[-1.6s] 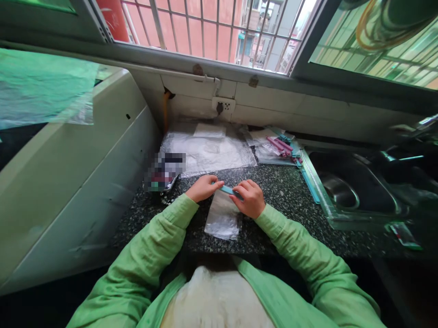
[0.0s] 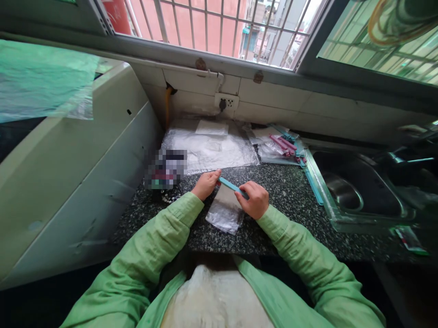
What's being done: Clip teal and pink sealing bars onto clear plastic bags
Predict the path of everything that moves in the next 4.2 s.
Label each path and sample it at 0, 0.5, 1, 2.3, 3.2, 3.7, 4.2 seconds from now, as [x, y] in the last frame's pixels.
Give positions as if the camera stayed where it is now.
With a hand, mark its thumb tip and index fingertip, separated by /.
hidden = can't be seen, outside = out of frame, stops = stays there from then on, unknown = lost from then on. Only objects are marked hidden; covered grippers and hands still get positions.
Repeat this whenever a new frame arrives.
left hand: [222, 169]/[218, 183] [221, 169]/[218, 183] [223, 169]/[217, 181] [224, 170]/[216, 182] [230, 184]/[226, 185] stops

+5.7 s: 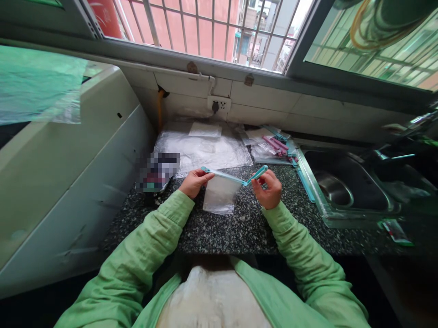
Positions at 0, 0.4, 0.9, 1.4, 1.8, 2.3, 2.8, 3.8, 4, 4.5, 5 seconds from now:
small clear plastic bag: [222, 194] [221, 191] [220, 188] [219, 186] [219, 187] [221, 189] [222, 191] [223, 118] [214, 119] [211, 125] [209, 130]
left hand: [216, 175]/[211, 176] [214, 173]/[209, 173] [211, 170]/[206, 170] [210, 169]/[205, 168] [210, 169]/[205, 170] [212, 171]/[209, 172] [215, 171]/[208, 175] [208, 104]/[207, 109] [200, 117]/[201, 119] unknown
right hand: [253, 179]/[253, 179] [258, 177]/[257, 176] [264, 174]/[262, 172] [264, 173]/[262, 172] [257, 175]/[258, 173] [243, 182]/[244, 177] [244, 182]/[244, 181] [242, 179]/[241, 178] stops

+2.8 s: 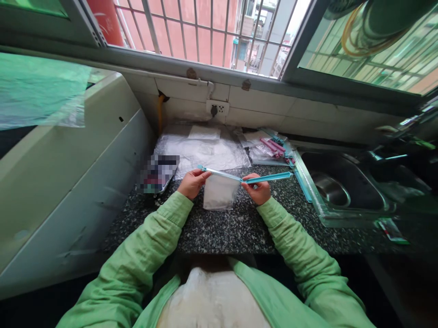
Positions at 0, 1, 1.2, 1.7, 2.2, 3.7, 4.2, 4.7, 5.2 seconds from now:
small clear plastic bag: [220, 191] [221, 121] [212, 122] [210, 128] [207, 133] stops
left hand: [213, 173]/[207, 176] [206, 108]/[206, 113] [199, 121]/[200, 122] unknown
right hand: [242, 182]/[242, 182] [240, 180]/[240, 179] [240, 180]/[239, 180] [240, 180]/[239, 180] [241, 180]/[240, 179] [242, 184]/[241, 179] [255, 178]/[255, 177] [253, 180]/[255, 181] [248, 183]/[249, 182]

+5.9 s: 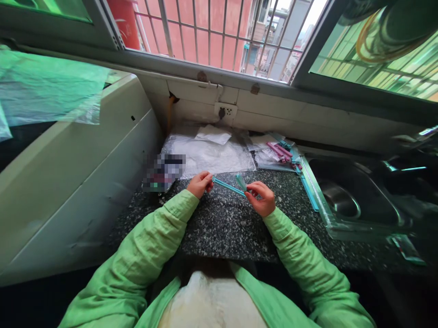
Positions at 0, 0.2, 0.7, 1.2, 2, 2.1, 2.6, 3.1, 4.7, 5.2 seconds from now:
left hand: [216, 174]/[210, 181] [217, 175]/[211, 182] [218, 177]/[212, 183] [219, 177]/[212, 184] [220, 177]/[212, 184] [220, 177]/[212, 184] [217, 174]/[213, 178] [222, 182]/[219, 180] [222, 183]/[216, 183] [219, 179]/[214, 181]
right hand: [246, 192]/[244, 188] [244, 193]/[242, 190] [240, 195]/[237, 191] [237, 196]/[236, 193] stops

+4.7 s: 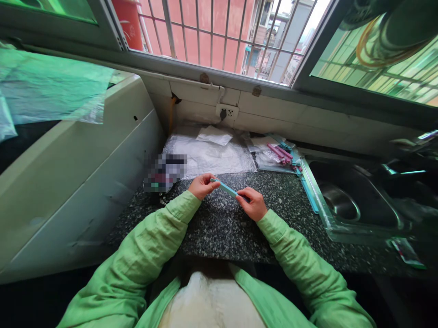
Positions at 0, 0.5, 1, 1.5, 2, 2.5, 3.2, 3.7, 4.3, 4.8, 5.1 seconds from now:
teal sealing clip: [229, 189] [228, 189] [233, 191] [257, 191] [295, 194] [306, 193] stops
left hand: [224, 184]/[217, 183] [220, 180]/[215, 182] [221, 179]/[214, 183] [248, 178]/[239, 182] [284, 180]/[280, 179] [296, 178]/[293, 176] [301, 179]/[294, 176] [302, 180]/[294, 176] [281, 146]/[279, 147] [271, 135]/[270, 134] [272, 135]/[269, 135]
right hand: [237, 196]/[236, 197] [236, 198]/[235, 194] [240, 199]/[237, 194] [263, 199]/[261, 197] [297, 204]/[297, 203] [306, 202]/[307, 203] [307, 201]/[310, 201] [307, 201]/[309, 200] [301, 170]/[303, 170] [281, 146]/[284, 144] [283, 143]/[283, 143]

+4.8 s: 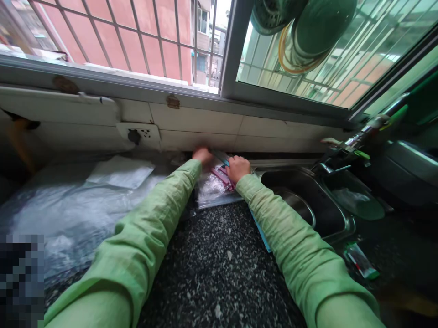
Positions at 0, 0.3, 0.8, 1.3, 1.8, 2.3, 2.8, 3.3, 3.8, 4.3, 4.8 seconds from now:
teal sealing clip: [220, 158] [221, 156] [212, 147] [204, 137] [188, 182] [151, 247] outside [118, 301] [118, 290] [114, 298] [118, 294]
small clear plastic bag: [217, 160] [217, 160] [207, 154] [200, 145] [186, 188] [145, 251] outside [97, 326] [96, 327] outside outside
left hand: [214, 153]/[213, 152] [215, 152]/[212, 151] [202, 135]/[203, 142] [190, 119]/[188, 128] [166, 161]/[160, 173] [108, 221]/[97, 240] outside [76, 286]/[61, 307] [82, 284]/[76, 299] [94, 282]/[80, 302] [95, 286]/[88, 302]
right hand: [225, 167]/[229, 163] [227, 162]/[228, 162] [217, 156]/[221, 158] [218, 155]/[222, 152] [210, 200]/[214, 193] [191, 252]/[194, 243] [153, 318]/[153, 311] [157, 299]/[160, 291] [158, 293]/[161, 285] [123, 303]/[129, 288] [131, 295]/[142, 282]

